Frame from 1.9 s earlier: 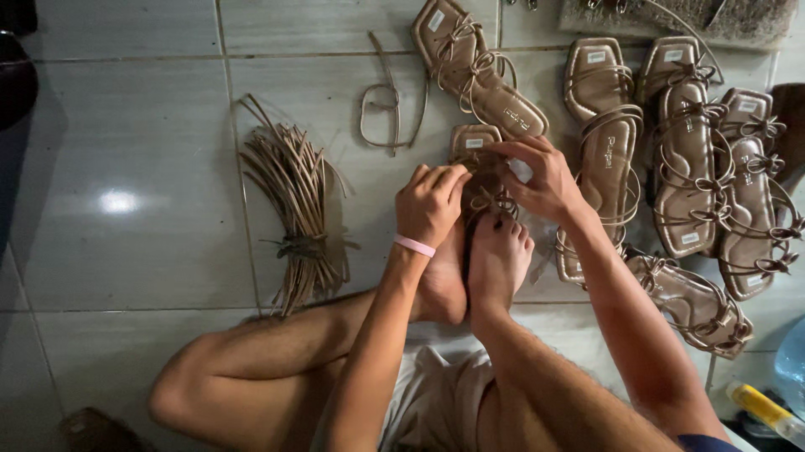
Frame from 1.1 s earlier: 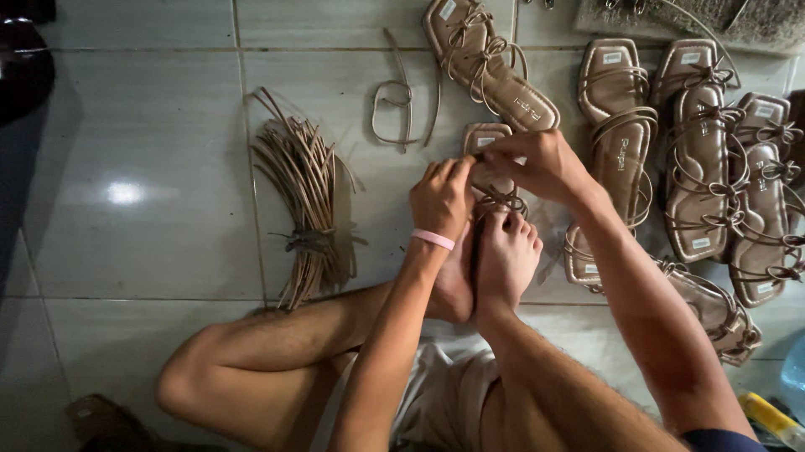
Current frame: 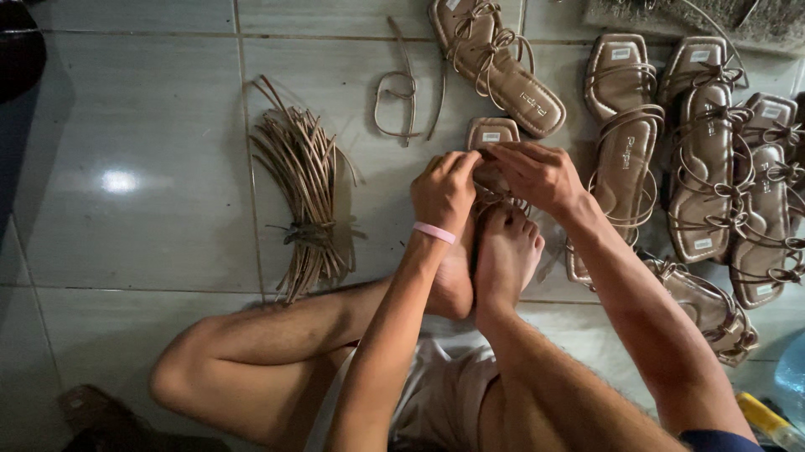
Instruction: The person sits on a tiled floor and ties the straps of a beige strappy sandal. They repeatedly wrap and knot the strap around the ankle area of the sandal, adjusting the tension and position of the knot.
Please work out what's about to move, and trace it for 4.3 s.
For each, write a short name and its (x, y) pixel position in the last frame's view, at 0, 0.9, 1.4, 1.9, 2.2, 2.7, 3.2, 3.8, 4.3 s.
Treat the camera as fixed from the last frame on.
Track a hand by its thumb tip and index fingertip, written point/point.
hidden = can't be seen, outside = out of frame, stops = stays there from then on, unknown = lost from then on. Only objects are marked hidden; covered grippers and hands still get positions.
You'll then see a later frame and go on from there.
left hand: (467, 166)/(476, 154) (470, 163)/(478, 137) (469, 166)/(483, 148) (471, 162)/(477, 137) (463, 163)/(476, 139) (471, 165)/(478, 151) (477, 168)/(472, 133) (481, 168)/(474, 143) (486, 167)/(475, 150)
right hand: (500, 161)/(491, 144) (511, 169)/(510, 143) (516, 164)/(509, 144) (504, 172)/(505, 142) (496, 165)/(497, 139) (496, 170)/(490, 153) (514, 167)/(514, 149) (520, 162)/(512, 145) (510, 151)/(499, 141)

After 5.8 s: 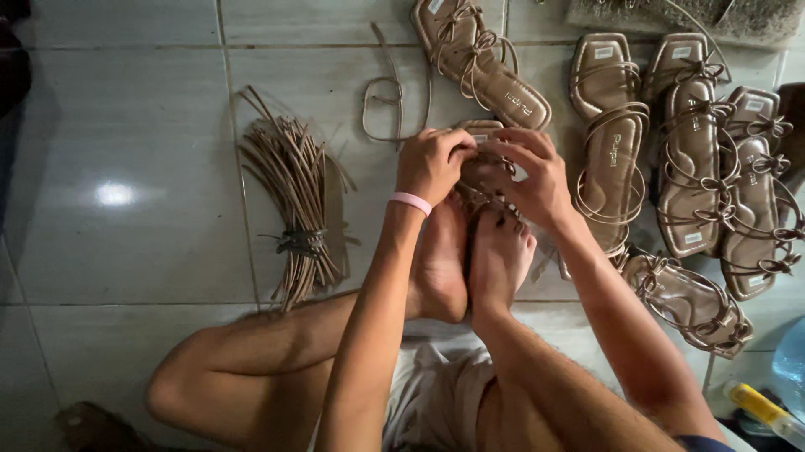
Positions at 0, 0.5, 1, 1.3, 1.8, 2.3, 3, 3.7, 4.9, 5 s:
left hand: (472, 148)/(469, 144) (481, 150)/(469, 148) (475, 140)/(467, 144) (478, 143)/(467, 144) (480, 144)/(471, 144) (471, 139)/(464, 144) (481, 142)/(469, 138) (470, 135)/(461, 144) (474, 166)/(485, 146) (472, 165)/(484, 148)
right hand: (488, 169)/(488, 143) (489, 167)/(482, 147) (481, 159)/(487, 144) (482, 163)/(485, 145) (477, 165)/(483, 146) (475, 162)/(481, 150) (483, 169)/(491, 139) (481, 162)/(484, 144) (503, 169)/(493, 159) (502, 167)/(494, 159)

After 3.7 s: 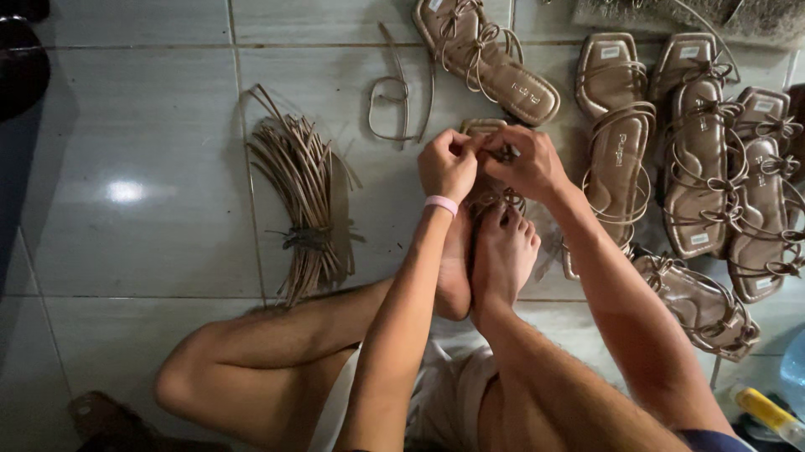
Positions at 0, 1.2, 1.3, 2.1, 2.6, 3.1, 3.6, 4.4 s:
left hand: (478, 137)/(468, 146) (481, 167)/(492, 148) (479, 167)/(492, 149) (480, 169)/(491, 143) (478, 172)/(486, 157) (479, 173)/(484, 148) (477, 169)/(467, 139) (489, 161)/(479, 144)
right hand: (488, 164)/(491, 146) (510, 170)/(500, 161) (509, 169)/(501, 160) (506, 181)/(497, 165) (499, 169)/(498, 159) (504, 178)/(498, 167) (514, 162)/(503, 142) (506, 144)/(497, 138)

